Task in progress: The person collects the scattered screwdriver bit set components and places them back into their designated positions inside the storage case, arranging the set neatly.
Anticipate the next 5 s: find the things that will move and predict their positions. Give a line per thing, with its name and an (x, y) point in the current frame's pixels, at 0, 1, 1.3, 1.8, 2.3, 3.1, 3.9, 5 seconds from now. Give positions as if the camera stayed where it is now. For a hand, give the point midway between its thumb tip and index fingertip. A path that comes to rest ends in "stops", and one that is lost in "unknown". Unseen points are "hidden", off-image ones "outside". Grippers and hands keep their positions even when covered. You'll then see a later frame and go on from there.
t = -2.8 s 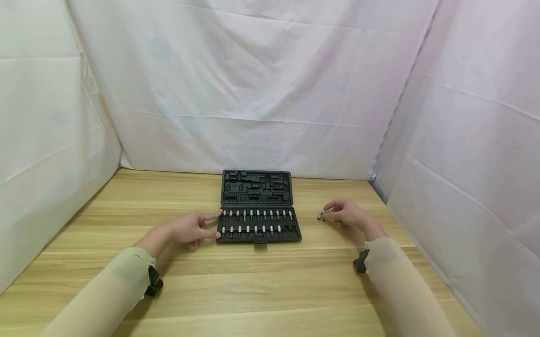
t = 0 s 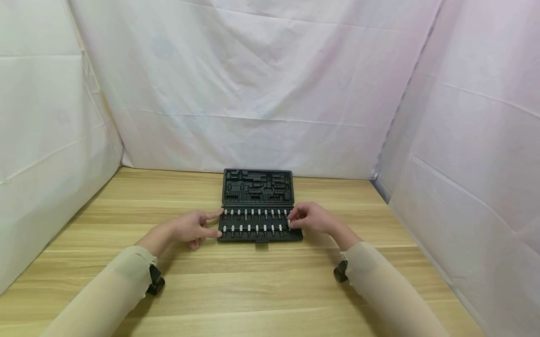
right hand: (290, 224) (286, 225) (286, 226) (286, 226) (288, 224) (318, 212) (322, 219) (310, 215)

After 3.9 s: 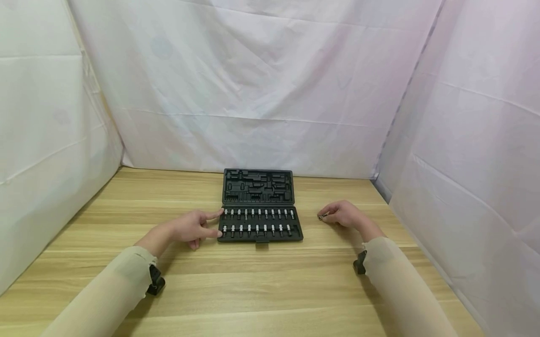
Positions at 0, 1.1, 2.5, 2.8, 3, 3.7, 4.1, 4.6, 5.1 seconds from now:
silver socket screwdriver bit: (321, 217) (310, 215) (297, 224) (296, 228) stops
right hand: (323, 219) (310, 215) (297, 225) (296, 228) (295, 226) stops

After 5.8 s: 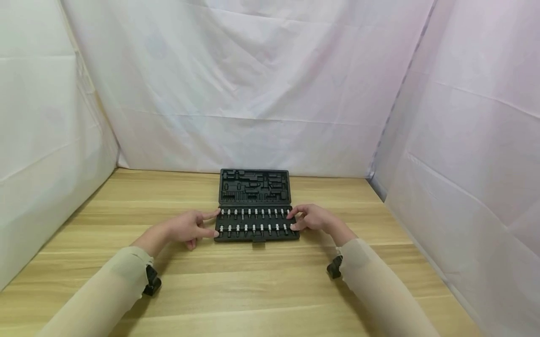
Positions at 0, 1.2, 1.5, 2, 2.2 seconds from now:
right hand: (290, 224) (290, 223) (295, 205) (295, 183) (292, 180)

